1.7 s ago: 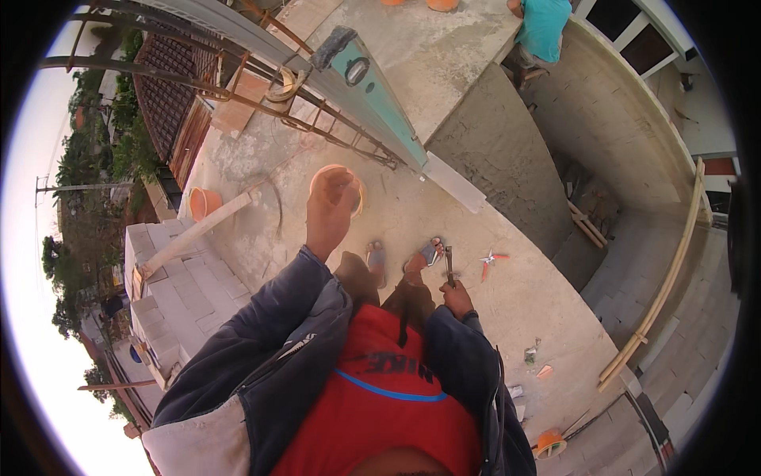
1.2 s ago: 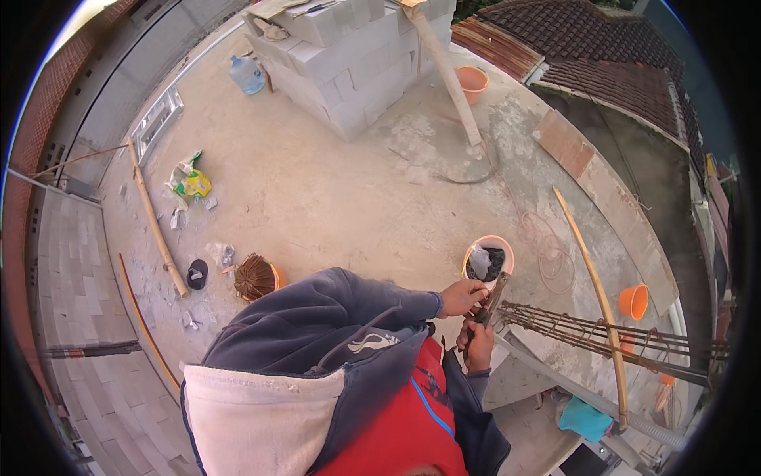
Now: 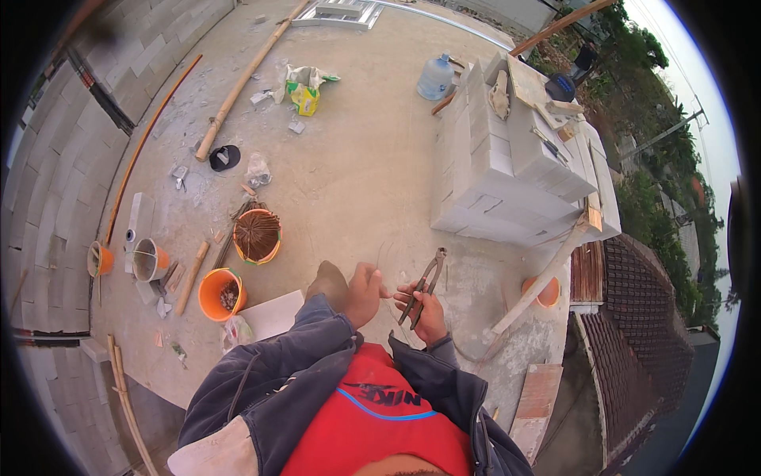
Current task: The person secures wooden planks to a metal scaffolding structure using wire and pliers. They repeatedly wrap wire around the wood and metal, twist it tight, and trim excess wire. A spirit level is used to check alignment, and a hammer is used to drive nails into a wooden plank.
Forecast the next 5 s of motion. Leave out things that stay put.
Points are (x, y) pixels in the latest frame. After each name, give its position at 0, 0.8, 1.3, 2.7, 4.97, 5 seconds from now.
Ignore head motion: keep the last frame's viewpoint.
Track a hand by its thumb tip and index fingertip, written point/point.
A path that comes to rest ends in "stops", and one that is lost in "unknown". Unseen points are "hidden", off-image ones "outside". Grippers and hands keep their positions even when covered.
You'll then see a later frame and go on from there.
dark metal pincer pliers: (426, 286) (454, 135) (465, 75) (416, 75) (266, 356) (263, 365)
long reddish-brown wooden plank: (541, 36) (541, 36) (541, 36) outside (448, 462) (439, 471)
short piece of thin tie wire: (392, 293) (418, 92) (441, 72) (415, 80) (309, 329) (305, 337)
left hand: (376, 272)/(378, 272) (406, 92)/(406, 95) (433, 72)/(432, 78) (508, 10)/(517, 18) (453, 368)/(430, 357) (444, 376)/(421, 365)
right hand: (417, 295)/(412, 285) (447, 128)/(442, 130) (459, 70)/(458, 72) (424, 80)/(422, 82) (280, 359)/(282, 359) (278, 368)/(279, 369)

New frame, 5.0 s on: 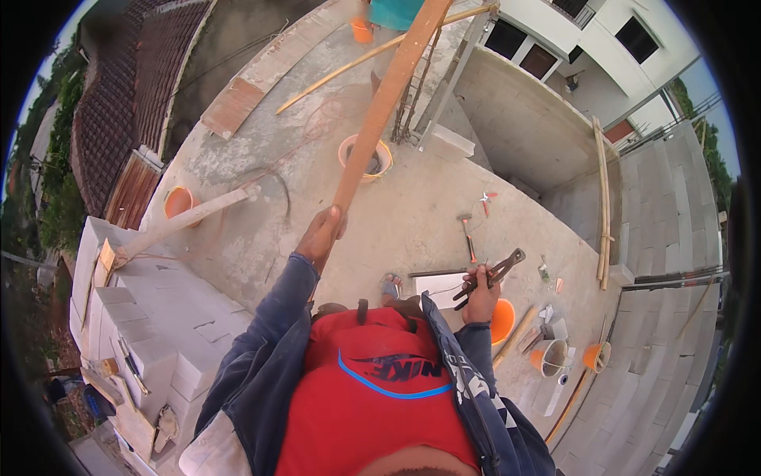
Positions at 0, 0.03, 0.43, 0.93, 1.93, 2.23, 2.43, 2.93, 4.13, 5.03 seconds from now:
dark metal pincer pliers: (492, 275) (498, 267) (516, 207) (509, 151) (476, 74) (462, 52) (453, 42) (448, 45) (496, 49) (468, 76)
long reddish-brown wooden plank: (383, 107) (394, 102) (433, 65) (405, 79) (413, 80) (414, 81) (414, 82) (414, 75) (427, 35) (427, 35)
short piece of thin tie wire: (445, 289) (451, 282) (484, 227) (479, 177) (465, 96) (453, 72) (443, 66) (441, 64) hidden hidden
left hand: (330, 205)/(344, 224) (342, 201)/(355, 219) (379, 169)/(385, 190) (368, 146)/(370, 167) (365, 150)/(367, 171) (369, 153)/(372, 174) (371, 156)/(373, 175) (372, 137)/(362, 140) (465, 54)/(461, 62) (466, 77)/(463, 83)
right hand: (481, 269)/(479, 268) (486, 260)/(484, 259) (505, 203)/(501, 204) (500, 147)/(496, 150) (467, 74)/(466, 77) (453, 54)/(450, 55) (444, 42)/(441, 43) (439, 45)/(437, 46) (490, 47)/(484, 51) (480, 83)/(469, 77)

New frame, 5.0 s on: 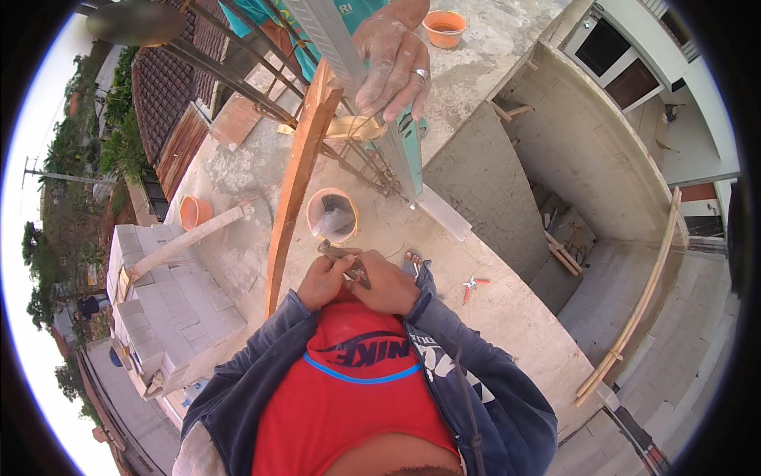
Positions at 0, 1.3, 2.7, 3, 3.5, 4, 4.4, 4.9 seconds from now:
dark metal pincer pliers: (345, 263) (371, 310) (338, 350) (318, 342) (324, 364) (368, 335) (398, 306) (394, 303)
left hand: (350, 258)/(359, 253) (354, 314)/(352, 314) (333, 363)/(324, 360) (315, 355)/(309, 348) (320, 376)/(314, 368) (354, 343)/(359, 333) (339, 228)/(343, 227) (337, 228)/(342, 224)
right hand: (354, 284)/(357, 257) (370, 322)/(380, 323) (324, 401)/(331, 399) (344, 423)/(347, 423) (334, 400)/(337, 397) (374, 326)/(370, 327) (393, 296)/(395, 299) (394, 298)/(401, 295)

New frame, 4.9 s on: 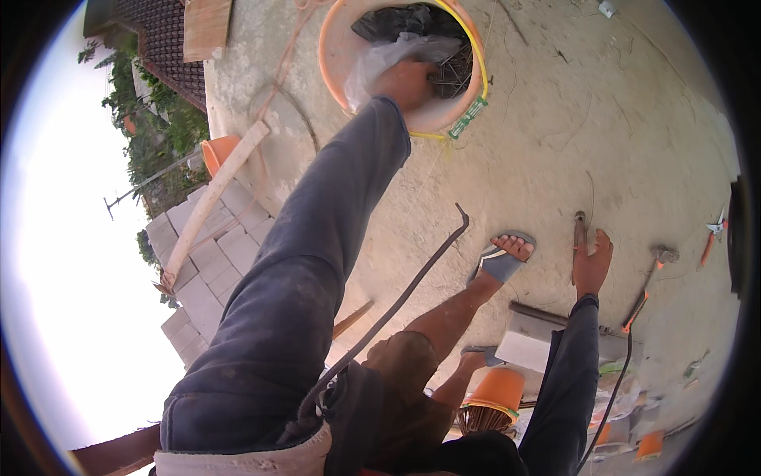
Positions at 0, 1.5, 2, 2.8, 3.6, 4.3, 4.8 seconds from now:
hammer with orange and black handle: (646, 289) (605, 314) (601, 310) (603, 317) (601, 313) (598, 314) (595, 315)
left hand: (428, 84)/(439, 72) (421, 85)/(423, 79) (453, 81)/(460, 76) (438, 76)/(437, 68) (444, 56)/(454, 47) (446, 47)/(438, 47) (459, 45)/(450, 52)
right hand: (586, 241)/(598, 233) (597, 333)/(597, 335) (588, 324)/(588, 329) (593, 329)/(596, 328) (587, 325)/(588, 328) (583, 327)/(586, 327) (579, 326)/(585, 324)

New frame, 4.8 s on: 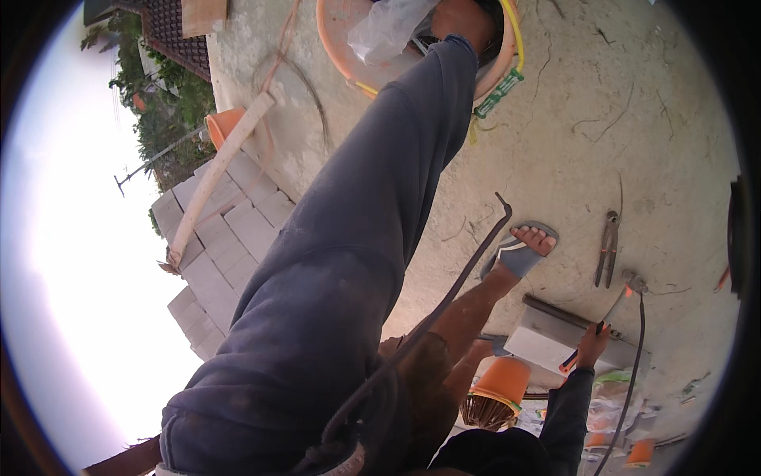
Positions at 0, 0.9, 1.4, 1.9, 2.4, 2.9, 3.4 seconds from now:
hammer with orange and black handle: (609, 315) (551, 338) (498, 392) (432, 364) (402, 319) (419, 309) (423, 307)
steel nail: hidden (484, 292) (370, 354) (372, 322) (366, 293) (369, 280) (376, 278)
left hand: (483, 11)/(472, 18) (486, 313)/(487, 293) (371, 356)/(371, 352) (371, 323)/(374, 322) (365, 297)/(370, 293) (371, 284)/(375, 279) (376, 282)/(379, 277)
right hand: (593, 326)/(599, 324) (535, 354)/(540, 344) (493, 407)/(502, 403) (429, 378)/(437, 374) (402, 327)/(409, 325) (419, 319)/(426, 317) (422, 316)/(428, 313)

